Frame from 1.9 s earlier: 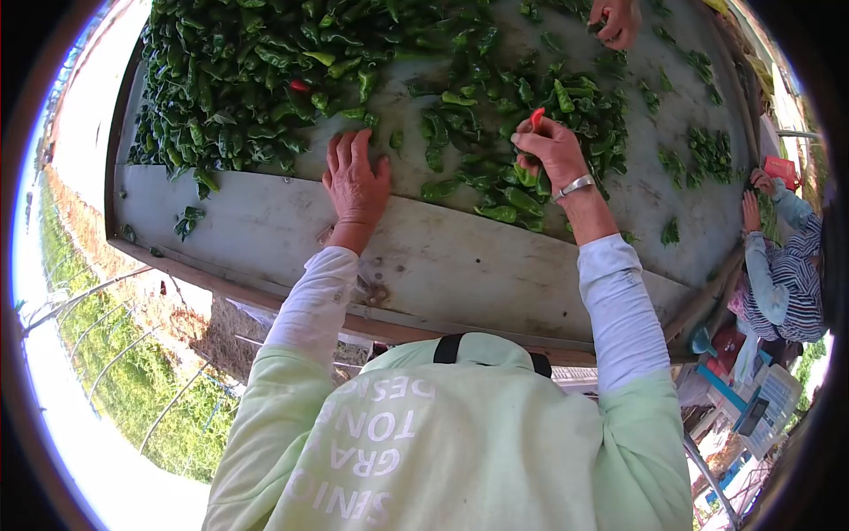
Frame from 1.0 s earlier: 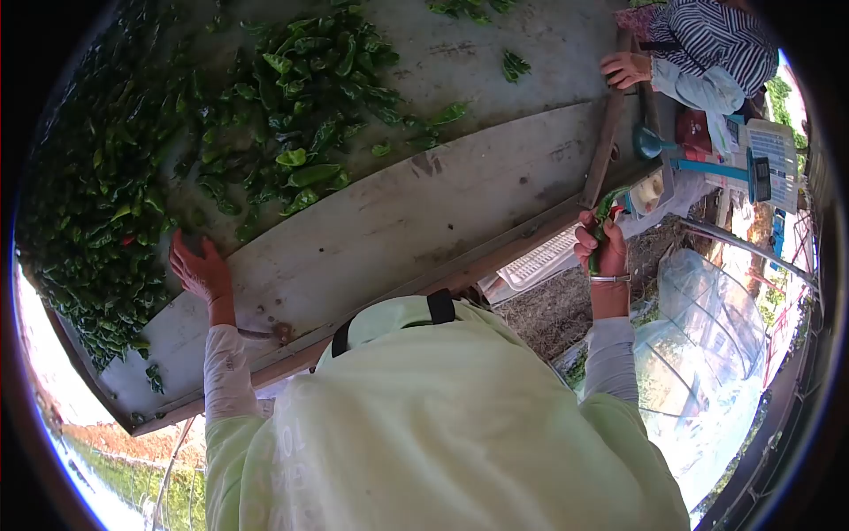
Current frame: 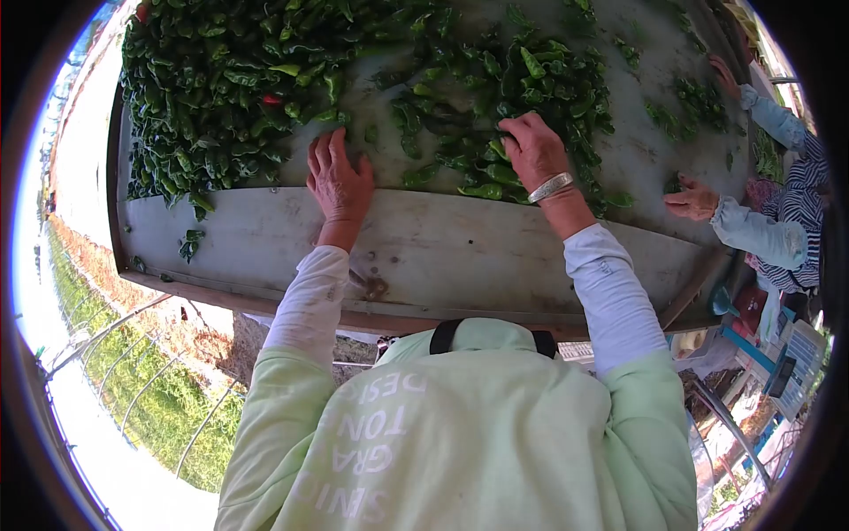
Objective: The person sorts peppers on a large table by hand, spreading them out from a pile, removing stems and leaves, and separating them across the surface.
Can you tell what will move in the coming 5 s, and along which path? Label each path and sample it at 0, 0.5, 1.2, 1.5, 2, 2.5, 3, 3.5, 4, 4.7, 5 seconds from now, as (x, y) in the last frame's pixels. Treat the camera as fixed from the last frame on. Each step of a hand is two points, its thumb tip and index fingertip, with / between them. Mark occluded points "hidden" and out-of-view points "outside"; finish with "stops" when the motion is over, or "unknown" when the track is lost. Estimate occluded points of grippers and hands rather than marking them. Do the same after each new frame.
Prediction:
small dark green pepper with leaf: hidden hidden hidden (468, 114) (455, 130) (414, 218) hidden hidden hidden hidden hidden
green pepper with stem: hidden hidden hidden hidden hidden hidden hidden hidden (564, 130) (578, 156) (568, 177)
right hand: (510, 138)/(508, 120) (519, 150)/(521, 143) (465, 119)/(462, 110) (465, 116)/(465, 111) (456, 135)/(457, 131) (433, 226)/(424, 204) (539, 116)/(531, 92) (552, 125)/(556, 106) (555, 137)/(565, 123) (585, 158)/(576, 155) (577, 172)/(559, 168)

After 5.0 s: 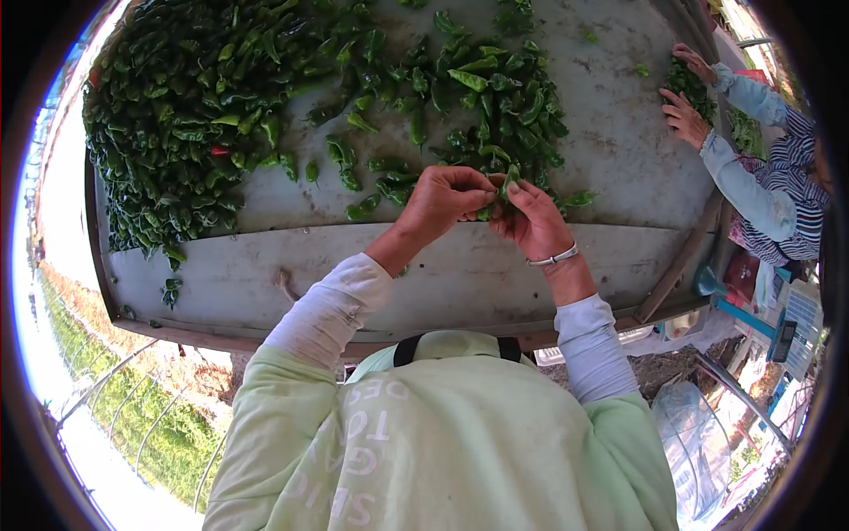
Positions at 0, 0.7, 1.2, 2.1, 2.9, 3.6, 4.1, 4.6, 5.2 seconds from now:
green pepper with stem: (505, 190) (482, 233) (468, 245) hidden hidden hidden hidden hidden hidden
dark green pepper: hidden hidden hidden hidden (558, 191) (507, 245) hidden hidden hidden
handful of pepper leaves and stems: hidden hidden hidden (376, 263) (321, 188) (460, 263) (448, 258) (439, 242) (429, 225)
left hand: (487, 194)/(489, 191) (470, 222)/(474, 213) (437, 225)/(441, 220) (356, 250)/(366, 250) (325, 181)/(325, 173) (444, 233)/(453, 225) (453, 240)/(458, 236) (463, 268)/(461, 255) (423, 228)/(425, 219)
right hand: (513, 184)/(496, 181) (486, 237)/(473, 222) (489, 249)/(477, 237) (560, 204)/(557, 194) (548, 174)/(539, 166) (503, 217)/(493, 225) (485, 237)/(483, 229) (526, 172)/(524, 164) (533, 164)/(531, 150)

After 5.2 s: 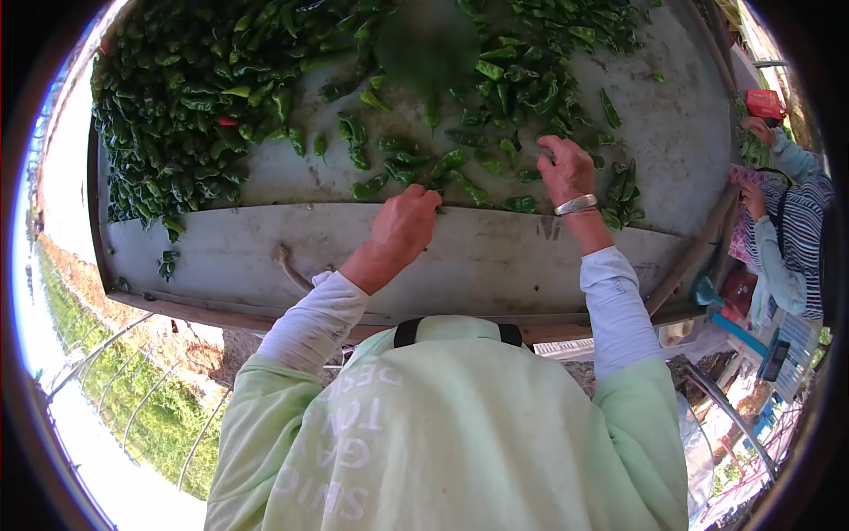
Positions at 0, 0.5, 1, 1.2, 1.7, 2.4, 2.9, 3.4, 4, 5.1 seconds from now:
handful of pepper leaves and stems: (435, 208) (454, 219) (426, 207) (427, 211) (441, 204) (398, 224) (357, 225) hidden hidden hidden
left hand: (429, 211)/(432, 203) (452, 200)/(458, 206) (432, 194)/(434, 194) (434, 196)/(435, 199) (442, 188)/(448, 189) (399, 201)/(407, 199) (348, 208)/(358, 202) (199, 339)/(169, 335) (480, 156)/(469, 109) (427, 44)/(421, 29)
right hand: (543, 157)/(543, 143) (509, 175)/(512, 171) (516, 112)/(513, 99) (527, 116)/(525, 104) (507, 130)/(504, 123) (449, 166)/(449, 161) (423, 200)/(411, 183) (542, 135)/(542, 110) (586, 196)/(590, 177) (588, 196)/(590, 177)

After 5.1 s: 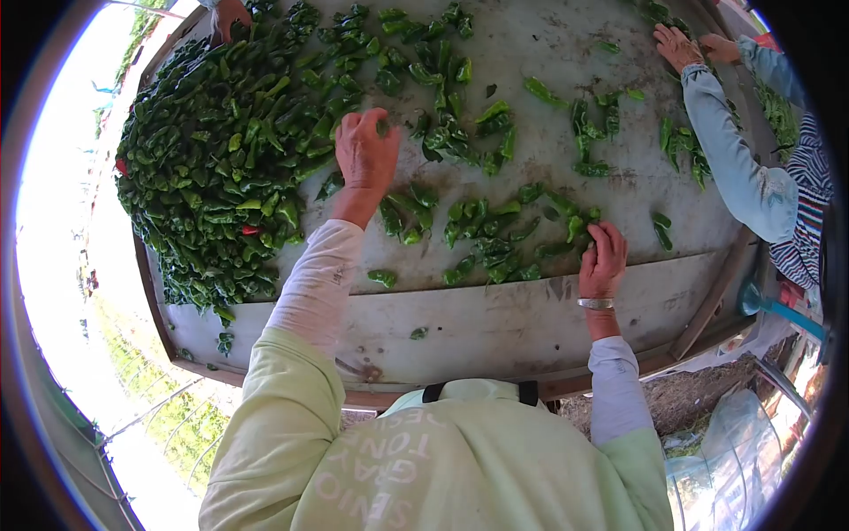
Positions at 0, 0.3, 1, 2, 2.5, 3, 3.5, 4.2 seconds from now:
small green peppers with leaves: hidden hidden (491, 89) (531, 278) (533, 283) (516, 318) (532, 357) (629, 425)
left hand: (397, 132)/(386, 117) (440, 153)/(421, 142) (483, 83)/(488, 77) (513, 279)/(519, 261) (521, 297)/(533, 265) (486, 297)/(490, 287) (496, 329)/(511, 333) (410, 387)/(420, 388)
right hand: (595, 247)/(593, 228) (595, 247)/(593, 228) (596, 248)/(595, 230) (549, 261)/(532, 264) (558, 245)/(524, 243) (551, 290)/(514, 285) (526, 368)/(526, 313) (630, 411)/(629, 396)

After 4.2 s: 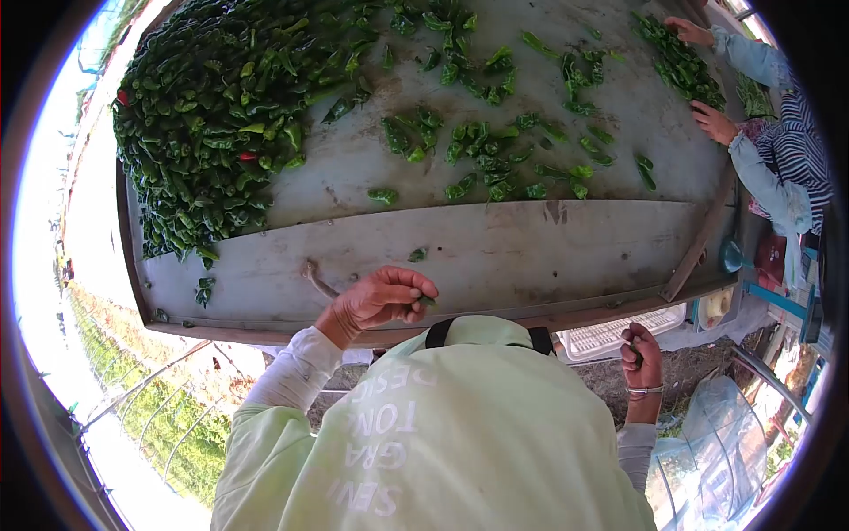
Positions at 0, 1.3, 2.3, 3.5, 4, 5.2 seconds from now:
left hand: (416, 295)/(427, 297) (470, 186)/(468, 149) (506, 133)/(517, 126) (583, 122)/(572, 81) (307, 55)/(276, 44) (383, 54)/(384, 49)
right hand: (634, 340)/(630, 324) (597, 205)/(614, 190) (594, 203)/(614, 191) (615, 145)/(609, 149) (545, 205)/(542, 196) (553, 186)/(554, 184)

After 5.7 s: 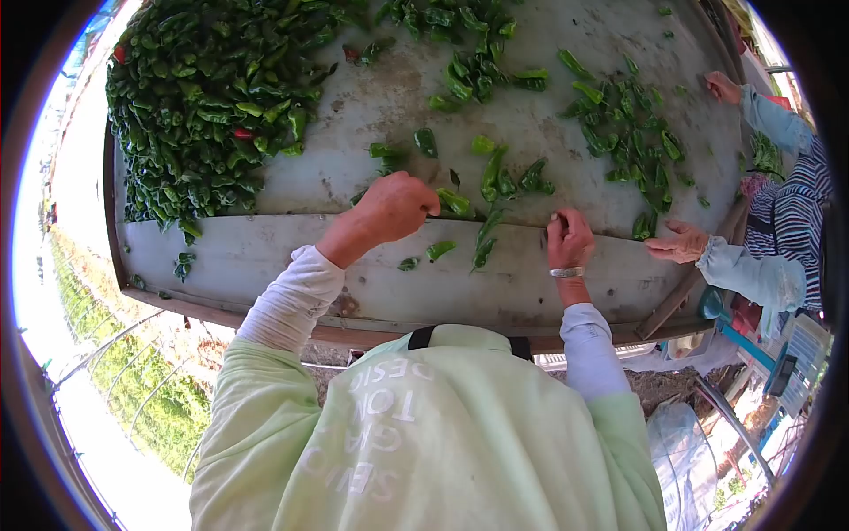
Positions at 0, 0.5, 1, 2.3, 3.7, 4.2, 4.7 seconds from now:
green pepper leaf: hidden (366, 199) (387, 193) hidden hidden hidden hidden
small reddish-brown pepper: (350, 53) (350, 53) (350, 53) (350, 53) (350, 53) (402, 90) (464, 143)
left hand: (424, 205)/(437, 199) (475, 211)/(479, 211) (371, 206)/(370, 205) (416, 224)/(388, 159) (473, 162)/(455, 113) (348, 67)/(345, 43) (477, 153)/(468, 138)
right hand: (558, 218)/(560, 216) (557, 217)/(560, 215) (558, 217)/(560, 212) (543, 421)/(547, 416) (582, 339)/(589, 325) (640, 236)/(640, 233) (514, 190)/(500, 187)

